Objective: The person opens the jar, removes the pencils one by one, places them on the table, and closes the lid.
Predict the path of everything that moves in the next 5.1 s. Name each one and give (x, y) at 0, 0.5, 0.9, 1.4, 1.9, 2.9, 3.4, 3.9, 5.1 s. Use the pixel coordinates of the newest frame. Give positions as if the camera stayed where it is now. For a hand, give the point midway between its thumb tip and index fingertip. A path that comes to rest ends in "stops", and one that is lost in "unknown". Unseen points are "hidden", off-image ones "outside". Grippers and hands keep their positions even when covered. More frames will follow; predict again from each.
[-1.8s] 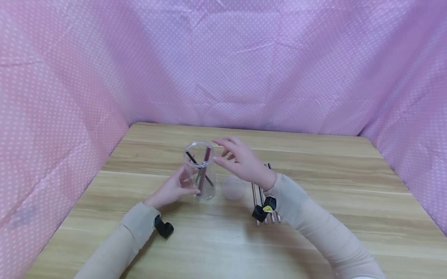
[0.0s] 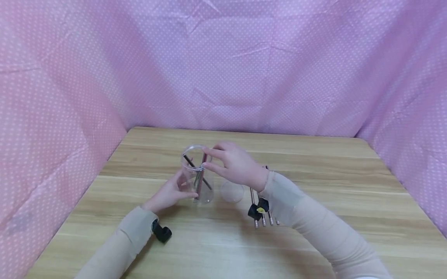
red pencil: (200, 174) (200, 175) (198, 179) (196, 179) (195, 176) (194, 175) (194, 176) (194, 169) (217, 139)
right hand: (200, 159) (198, 162) (198, 167) (190, 167) (190, 159) (184, 158) (184, 161) (185, 152) (225, 109)

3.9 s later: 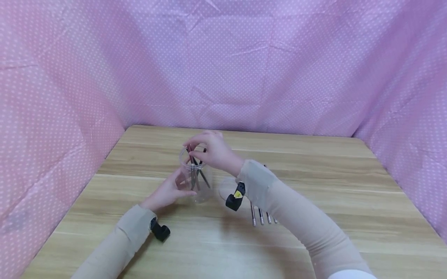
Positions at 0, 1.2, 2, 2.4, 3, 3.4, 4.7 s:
red pencil: (192, 167) (216, 137) (218, 140) (222, 138) (241, 137) (245, 161) (282, 184)
right hand: (183, 149) (223, 107) (230, 114) (242, 112) (265, 114) (254, 132) (273, 156)

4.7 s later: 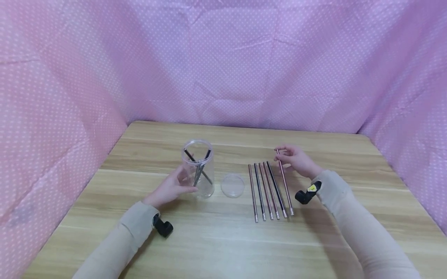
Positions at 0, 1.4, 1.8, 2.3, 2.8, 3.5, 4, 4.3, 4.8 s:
right hand: (276, 153) (272, 163) (269, 165) (269, 163) (269, 153) (237, 156) (215, 152) (199, 152) (188, 152)

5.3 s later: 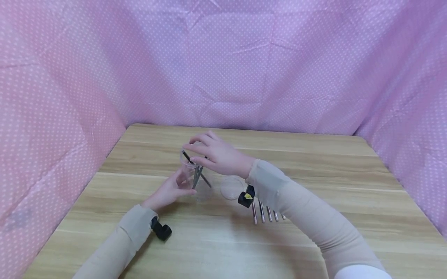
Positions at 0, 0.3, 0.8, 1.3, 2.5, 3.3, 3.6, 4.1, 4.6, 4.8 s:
black pencil: (197, 169) (197, 169) (198, 170) (199, 169) (201, 170) (201, 170) (201, 171) (200, 168) (203, 150) (206, 146)
right hand: (184, 154) (183, 155) (184, 155) (188, 157) (189, 161) (190, 163) (190, 159) (188, 152) (193, 131) (200, 122)

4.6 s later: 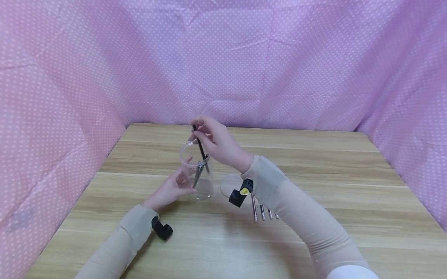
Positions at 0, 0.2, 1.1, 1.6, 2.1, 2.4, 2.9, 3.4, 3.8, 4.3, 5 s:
black pencil: (201, 149) (204, 144) (223, 135) (233, 137) (245, 160) (255, 168) (280, 180) (292, 185) (288, 184) (285, 185) (283, 185)
right hand: (190, 129) (197, 120) (240, 105) (256, 114) (261, 133) (267, 142) (281, 149) (284, 157) (280, 157) (273, 161) (271, 162)

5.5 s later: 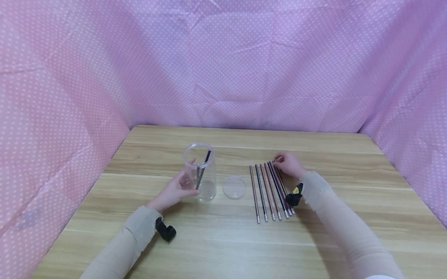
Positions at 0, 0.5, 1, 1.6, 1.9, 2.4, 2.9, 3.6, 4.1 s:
black pencil: (203, 170) (203, 170) (203, 170) (203, 170) (203, 170) (203, 170) (201, 169) (198, 169) (193, 168)
right hand: (274, 162) (270, 157) (245, 158) (215, 152) (210, 154) (206, 155) (203, 157) (197, 153) (190, 156)

